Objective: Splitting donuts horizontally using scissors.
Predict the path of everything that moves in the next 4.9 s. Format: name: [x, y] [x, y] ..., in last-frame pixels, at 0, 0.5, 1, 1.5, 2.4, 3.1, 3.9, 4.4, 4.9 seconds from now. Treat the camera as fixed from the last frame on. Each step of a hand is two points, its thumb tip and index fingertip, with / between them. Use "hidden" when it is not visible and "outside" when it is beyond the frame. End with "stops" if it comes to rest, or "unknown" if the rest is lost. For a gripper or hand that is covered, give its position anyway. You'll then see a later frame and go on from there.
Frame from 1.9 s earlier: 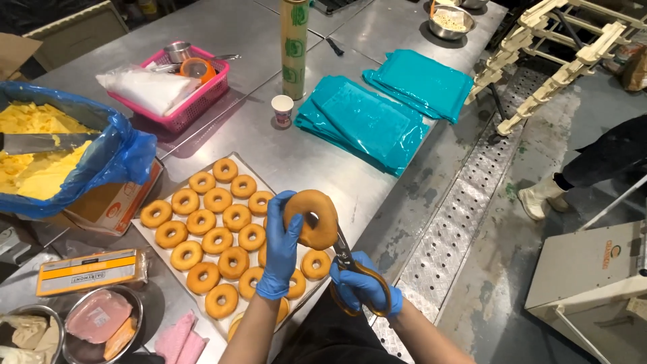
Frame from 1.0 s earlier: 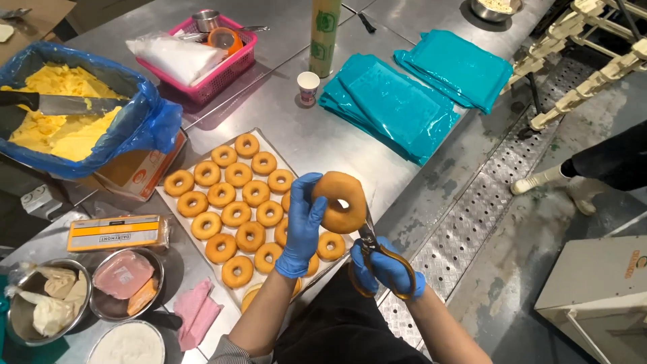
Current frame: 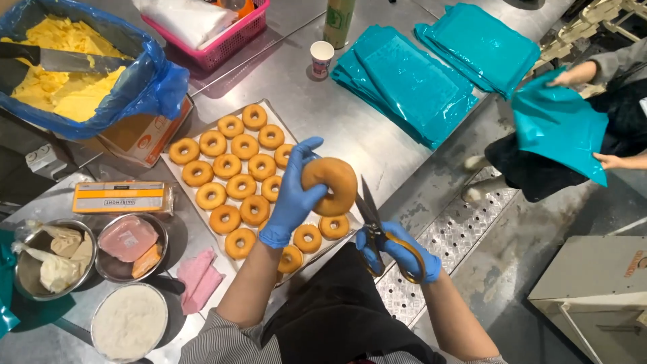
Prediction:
gold-handled scissors: [376, 232] [372, 228] [366, 233] [357, 226] [336, 240] [401, 247] [368, 242] [354, 231] [346, 241]
golden ring donut: [330, 186] [320, 201] stops
golden ring donut: [285, 212] [285, 212] [285, 212] [277, 202] [294, 198] [399, 194] [336, 187] [312, 194] [306, 214]
left hand: [323, 187]/[318, 143] [315, 195]/[310, 188] [317, 200]/[307, 199] [289, 204]/[271, 197] [300, 192]/[294, 168] [369, 182]/[371, 162] [315, 171]/[314, 153] [310, 190]/[298, 165] [308, 185]/[314, 171]
right hand: [384, 246]/[363, 248] [371, 238]/[358, 240] [364, 241]/[350, 242] [348, 236]/[338, 230] [363, 248]/[315, 258] [433, 259]/[376, 261] [396, 256]/[351, 262] [355, 239]/[345, 252] [372, 250]/[331, 262]

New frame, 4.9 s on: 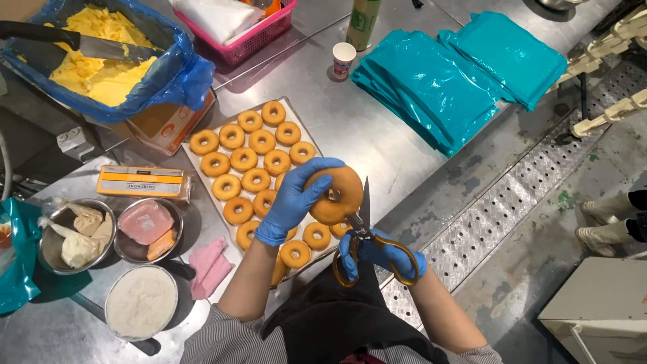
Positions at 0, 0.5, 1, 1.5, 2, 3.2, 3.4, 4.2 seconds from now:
gold-handled scissors: [362, 234] [368, 232] [363, 234] [377, 225] [377, 231] [374, 219] [367, 228] [361, 221]
golden ring donut: [335, 194] [326, 181] [329, 202] [309, 208] stops
golden ring donut: [290, 232] [290, 232] [290, 232] [290, 232] [290, 232] [292, 154] [301, 145] [332, 180]
left hand: [328, 176]/[335, 162] [323, 183]/[313, 150] [325, 208]/[329, 162] [310, 204]/[305, 190] [301, 199]/[298, 198] [284, 146]/[273, 122] [289, 134]/[283, 111] [319, 172]/[318, 153]
right hand: [389, 245]/[345, 254] [372, 250]/[348, 242] [384, 247]/[351, 252] [366, 235]/[368, 239] [365, 242]/[369, 247] [381, 236]/[351, 225] [388, 240]/[339, 240] [395, 231]/[334, 236]

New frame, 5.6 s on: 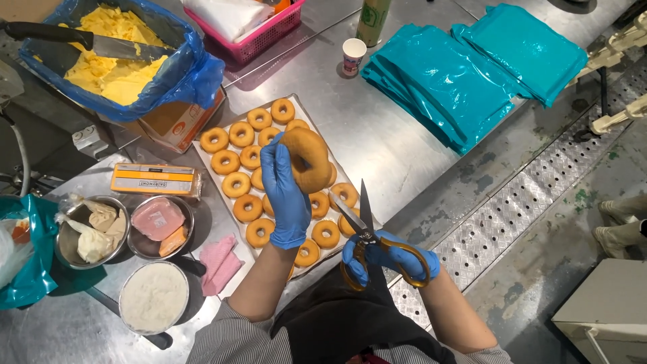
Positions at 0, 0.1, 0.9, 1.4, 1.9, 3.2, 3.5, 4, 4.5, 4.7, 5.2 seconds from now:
gold-handled scissors: [367, 238] [365, 238] [376, 225] [382, 232] [372, 236] [378, 225] [364, 233] [362, 237] [344, 223] [347, 224] [356, 234]
golden ring donut: [305, 160] [306, 160] [352, 170] [363, 196] [336, 180] [291, 198] [284, 224] [270, 234] stops
golden ring donut: [260, 233] [260, 233] [260, 233] [260, 233] [260, 233] [260, 233] [260, 233] [260, 233] [254, 229] [253, 226] [250, 222]
left hand: [279, 151]/[287, 137] [282, 153]/[290, 137] [322, 175]/[312, 155] [352, 189]/[360, 169] [322, 168]/[324, 148] [302, 195]/[301, 165] [289, 220]/[285, 212] [267, 220]/[261, 218] [258, 225]/[245, 220] stops
right hand: [394, 243]/[352, 262] [387, 239]/[352, 263] [378, 232]/[364, 245] [417, 242]/[362, 255] [396, 242]/[354, 258] [369, 243]/[371, 245] [357, 251]/[361, 252] [353, 254]/[355, 251] [342, 232]/[329, 233] [346, 235]/[330, 234] [347, 246]/[342, 239]

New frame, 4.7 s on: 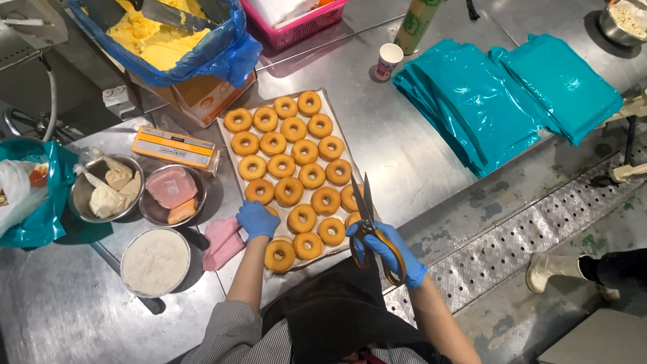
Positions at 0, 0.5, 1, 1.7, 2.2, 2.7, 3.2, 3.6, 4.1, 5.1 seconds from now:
gold-handled scissors: [367, 227] [372, 239] [365, 244] [374, 230] [375, 244] [372, 240] [371, 243] [369, 236] [370, 237] [362, 241]
golden ring donut: [268, 213] [268, 209] [339, 146] [381, 180] [369, 197] [357, 200] [352, 212] [343, 185] [355, 199] [317, 192]
left hand: [270, 215]/[257, 208] [270, 212]/[262, 206] [303, 151]/[295, 122] [343, 187]/[335, 157] [334, 174]/[341, 154] [320, 180]/[315, 161] [340, 182]/[345, 168] [320, 183]/[313, 157] [343, 193]/[350, 174] [310, 195]/[305, 150]
right hand: [365, 239]/[348, 235] [362, 249]/[356, 242] [393, 258]/[343, 263] [403, 242]/[350, 244] [406, 255]/[355, 270] [370, 265]/[364, 266] [416, 259]/[344, 232] [375, 253]/[364, 259] [409, 247]/[345, 249] [385, 261]/[346, 261]

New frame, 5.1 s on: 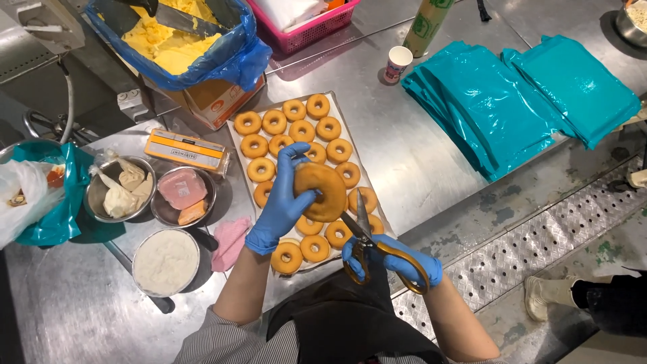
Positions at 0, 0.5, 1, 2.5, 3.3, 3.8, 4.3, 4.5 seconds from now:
gold-handled scissors: [365, 242] [366, 238] [376, 226] [391, 243] [400, 253] [406, 242] [410, 248] [404, 245]
golden ring donut: [318, 192] [321, 187] [303, 190] hidden [287, 226] stops
golden ring donut: [264, 194] [264, 194] [264, 194] [316, 158] [401, 181] [402, 182] [407, 202] [398, 182]
left hand: [314, 195]/[309, 150] [313, 193]/[305, 148] [298, 193]/[290, 166] [314, 164]/[298, 140] [380, 178]/[383, 151] [368, 174]/[364, 152] [395, 200]/[404, 181] [371, 179]/[370, 153]
right hand: [388, 262]/[349, 261] [391, 260]/[348, 257] [363, 242]/[366, 244] [376, 255]/[373, 242] [424, 279]/[376, 273] [411, 261]/[391, 265] [447, 267]/[386, 270] [407, 260]/[399, 273]

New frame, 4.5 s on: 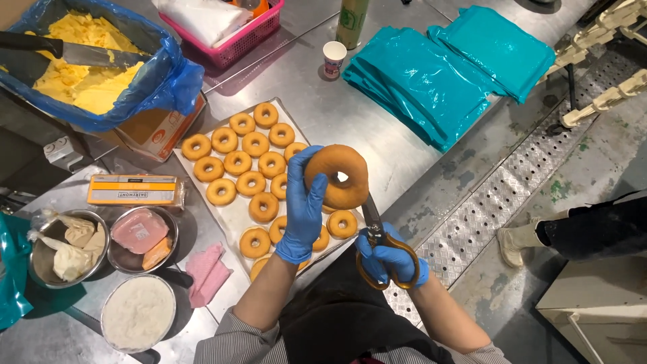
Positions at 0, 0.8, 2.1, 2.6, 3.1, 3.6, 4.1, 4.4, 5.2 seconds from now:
gold-handled scissors: [375, 234] [370, 243] [376, 239] [380, 242] [388, 246] [406, 238] [411, 246] [407, 243] [363, 243]
golden ring donut: [337, 177] [325, 189] [347, 201] [331, 197] [341, 207] [370, 213] [376, 206] [358, 194] [236, 224]
left hand: [326, 178]/[320, 153] [315, 173]/[315, 157] [333, 189]/[337, 171] [320, 204]/[307, 151] [320, 210]/[320, 150] [347, 215]/[355, 155] [355, 210]/[370, 177] [344, 197]/[355, 168] [233, 222]/[226, 211]
right hand: [380, 247]/[377, 261] [406, 256]/[354, 262] [410, 256]/[357, 267] [376, 267]/[376, 264] [418, 261]/[375, 268] [414, 259]/[395, 261] [415, 266]/[400, 265] [410, 264]/[396, 264] [367, 264]/[360, 264]

